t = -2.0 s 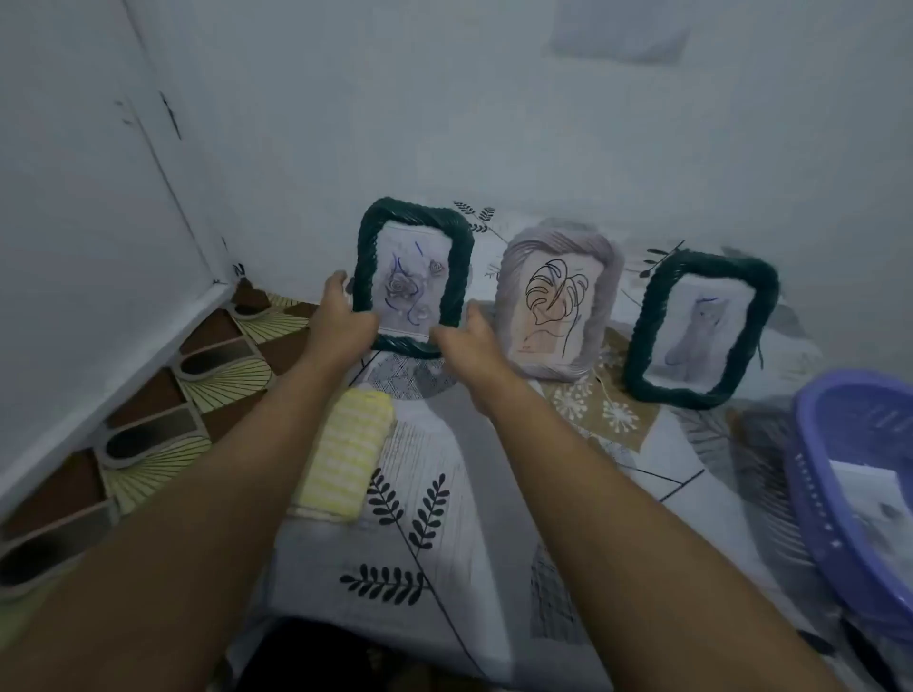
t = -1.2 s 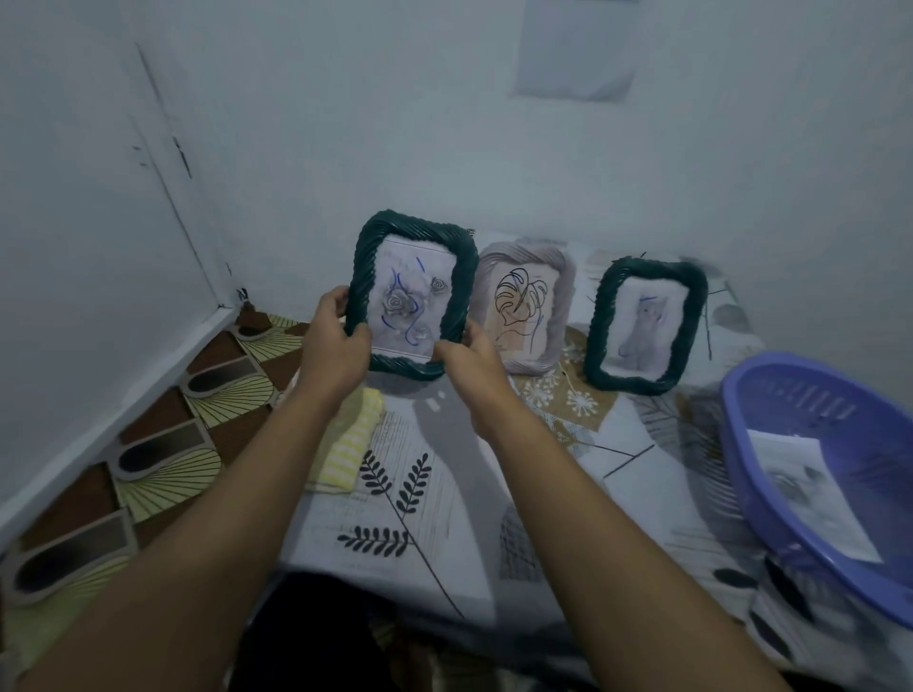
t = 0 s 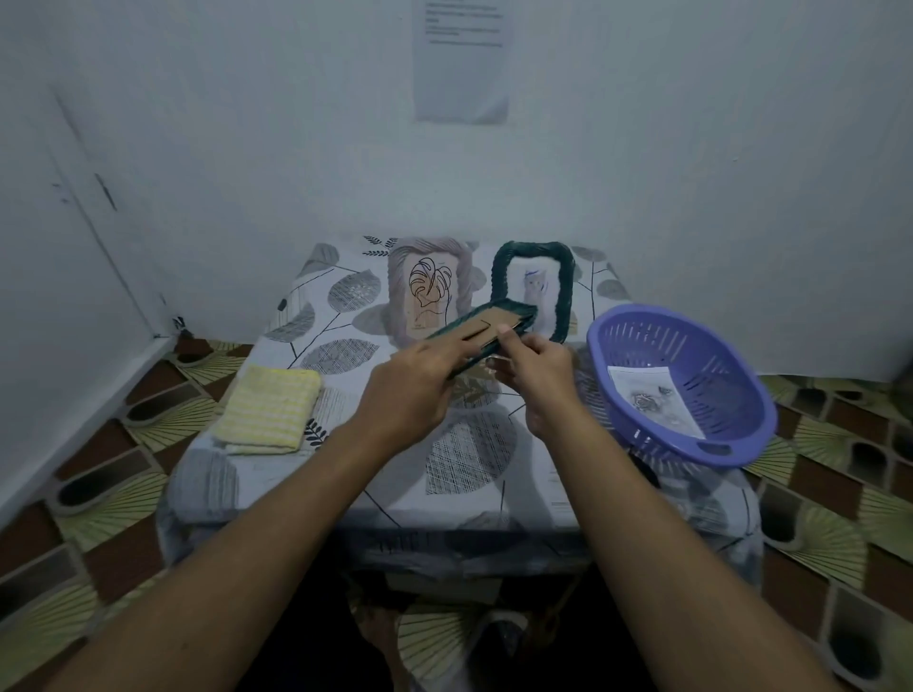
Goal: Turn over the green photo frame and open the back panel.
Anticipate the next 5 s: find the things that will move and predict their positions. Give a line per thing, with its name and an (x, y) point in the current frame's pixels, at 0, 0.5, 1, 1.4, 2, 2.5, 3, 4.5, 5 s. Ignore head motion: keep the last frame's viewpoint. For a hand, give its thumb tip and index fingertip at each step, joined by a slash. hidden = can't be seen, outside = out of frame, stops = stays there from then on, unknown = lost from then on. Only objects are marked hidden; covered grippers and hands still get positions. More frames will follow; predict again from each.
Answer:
green photo frame: (478, 334) (462, 363) (460, 368) (470, 387) (463, 424) stops
brown cardboard back panel: (479, 327) (460, 361) (460, 365) (470, 387) (463, 423) stops
left hand: (451, 377)/(475, 340) (409, 331)/(412, 325) (437, 340)/(434, 342) (459, 386)/(430, 373) (462, 419)/(426, 415) (456, 405)/(425, 396) (438, 379)/(436, 377) (455, 434)/(416, 386) (456, 434)/(417, 386)
right hand: (501, 330)/(495, 342) (519, 340)/(504, 342) (508, 336)/(502, 342) (478, 392)/(502, 360) (471, 421)/(505, 394) (470, 425)/(486, 384) (469, 424)/(484, 387) (487, 406)/(493, 378) (490, 374)/(499, 383)

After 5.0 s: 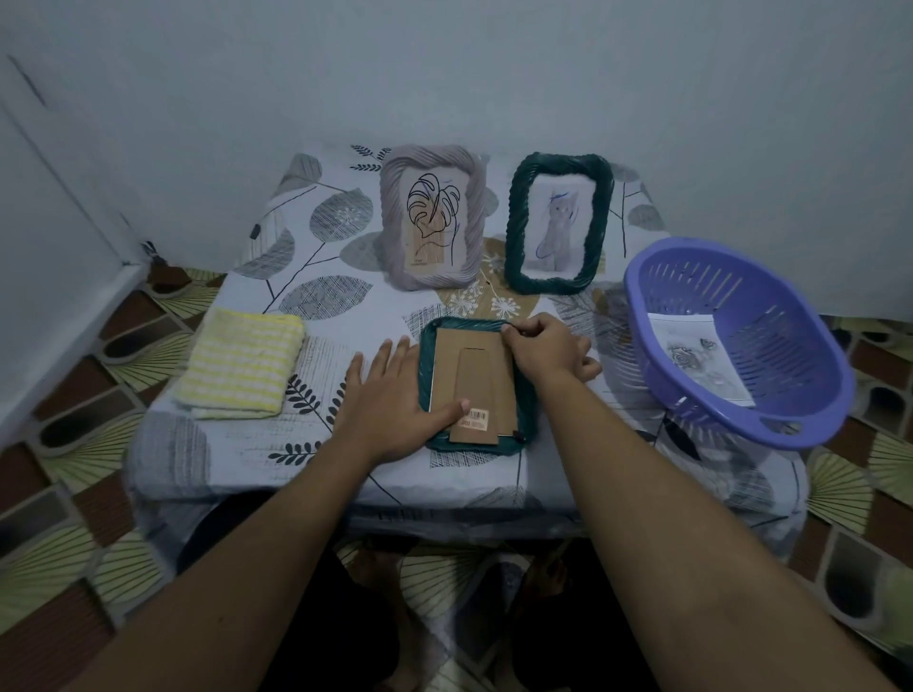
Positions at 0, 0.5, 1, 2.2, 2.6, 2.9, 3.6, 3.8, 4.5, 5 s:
left hand: (465, 398)/(419, 336) (466, 397)/(419, 337) (469, 398)/(421, 337) (448, 452)/(436, 424) (452, 451)/(448, 422) (464, 389)/(412, 331) stops
right hand: (505, 323)/(515, 333) (518, 325)/(518, 330) (495, 388)/(497, 352) (493, 395)/(496, 359) (494, 394)/(497, 359) (494, 394)/(497, 358) (516, 408)/(534, 367) (515, 425)/(534, 391) (518, 418)/(534, 403) (524, 416)/(535, 392)

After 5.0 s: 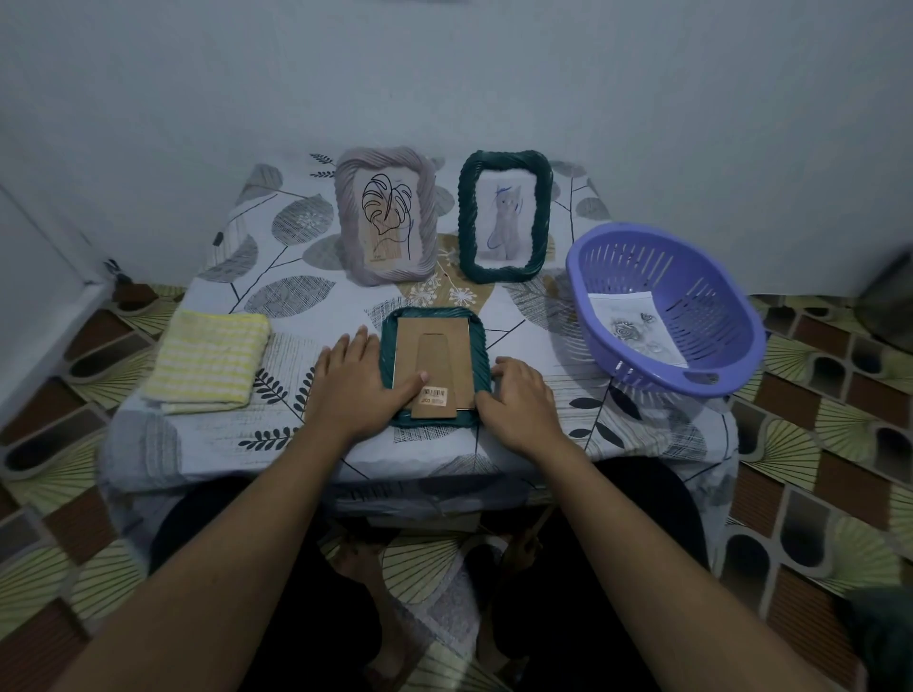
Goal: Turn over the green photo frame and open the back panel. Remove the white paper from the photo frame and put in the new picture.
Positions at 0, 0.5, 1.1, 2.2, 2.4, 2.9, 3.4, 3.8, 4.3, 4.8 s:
green photo frame: (435, 367) (434, 367) (432, 368) (429, 364) (429, 364) (429, 364) (433, 364) (434, 363) (436, 364) (456, 360)
brown cardboard back panel: (434, 365) (432, 365) (430, 355) (328, 362) (329, 364) (333, 366) (318, 366) stops
white paper with faint sketch: hidden hidden hidden (427, 359) (427, 359) (427, 359) (433, 362) (434, 361) (439, 353) (489, 320)
left hand: (423, 371)/(372, 327) (419, 372)/(394, 347) (372, 352)/(401, 347) (309, 367)/(295, 368) (306, 369)/(288, 385) (324, 355)/(331, 337) (428, 350)/(404, 320) (432, 351)/(406, 316) (428, 329)/(424, 299) (451, 290)/(443, 243)
right hand: (479, 391)/(490, 370) (470, 374)/(470, 358) (466, 355)/(462, 341) (350, 383)/(355, 368) (347, 381)/(360, 377) (409, 354)/(388, 345) (471, 357)/(474, 330) (469, 357)/(474, 329) (469, 359)/(472, 331) (538, 320)/(532, 285)

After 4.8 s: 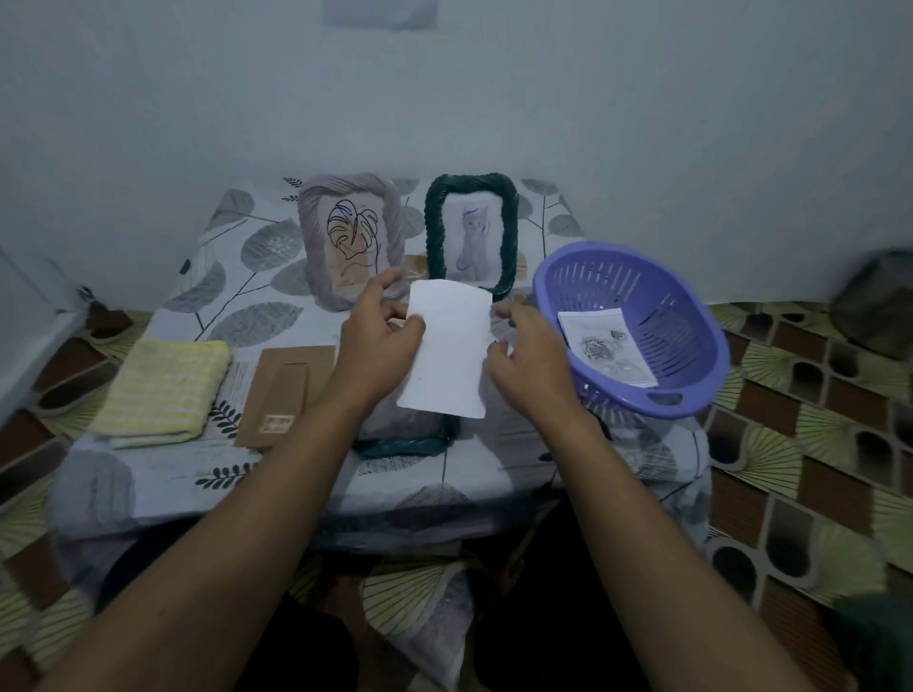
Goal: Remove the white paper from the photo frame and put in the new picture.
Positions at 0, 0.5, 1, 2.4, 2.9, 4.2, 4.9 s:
green photo frame: (404, 414) (404, 414) (404, 414) (404, 414) (404, 414) (396, 395) (398, 394)
white paper with faint sketch: (447, 348) (523, 372) (542, 378) (532, 377) stops
paper with gray drawing: (606, 347) (606, 347) (606, 347) (585, 341) (536, 292) (388, 394) (386, 394)
left hand: (412, 316)/(402, 270) (491, 351)/(481, 345) (512, 359)/(499, 353) (540, 329)/(531, 337) (483, 328)/(490, 327) (379, 387)/(356, 379) (377, 384)/(360, 385)
right hand: (501, 344)/(495, 308) (557, 340)/(557, 319) (541, 347)/(541, 317) (587, 369)/(597, 362) (543, 305)/(545, 310) (429, 382)/(446, 379) (432, 382)/(448, 377)

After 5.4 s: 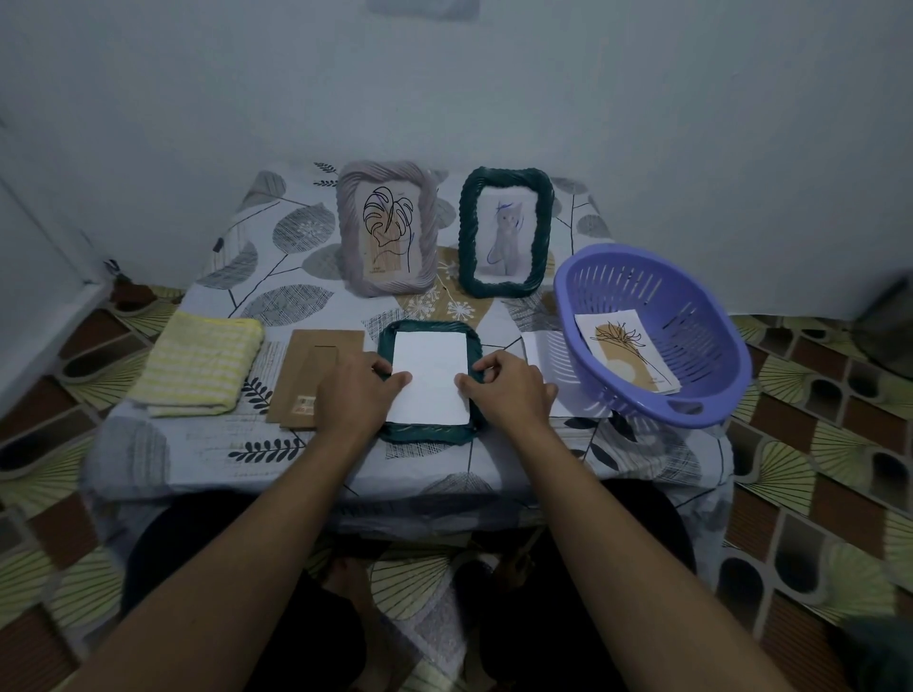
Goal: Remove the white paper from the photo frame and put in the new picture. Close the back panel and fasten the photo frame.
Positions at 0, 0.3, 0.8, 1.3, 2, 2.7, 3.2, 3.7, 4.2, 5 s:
brown cardboard back panel: (312, 377) (312, 377) (320, 375) (315, 344) (432, 349) (430, 373) (429, 378) (431, 378) (428, 379) (423, 381)
left hand: (407, 367)/(389, 371) (360, 336)/(357, 346) (298, 377)/(277, 379) (274, 345)/(273, 333) (401, 351)/(392, 346) (402, 375)/(389, 366) (403, 379)/(389, 375) (407, 383)/(388, 370) (399, 373)/(391, 367) (399, 344)/(393, 338)
right hand: (460, 367)/(476, 367) (425, 360)/(422, 352) (348, 393)/(352, 397) (349, 384)/(348, 382) (460, 363)/(464, 360) (466, 382)/(470, 368) (466, 383)/(473, 366) (469, 390)/(472, 363) (473, 381)/(470, 365) (435, 367)/(444, 336)

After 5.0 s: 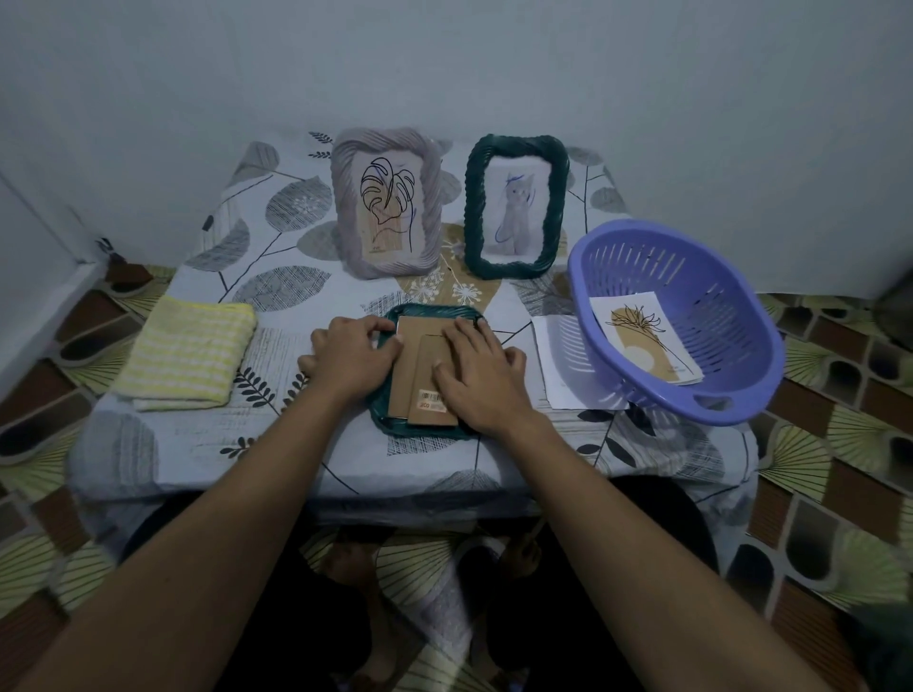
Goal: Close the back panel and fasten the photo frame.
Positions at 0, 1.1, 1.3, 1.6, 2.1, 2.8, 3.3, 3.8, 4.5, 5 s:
left hand: (401, 331)/(394, 324) (404, 312)/(398, 299) (408, 318)/(400, 301) (401, 315)/(395, 305) (398, 317)/(397, 307) (399, 317)/(400, 311) (400, 314)/(401, 306) (398, 310)/(404, 312) (399, 327)/(388, 302) (418, 374)/(379, 318)

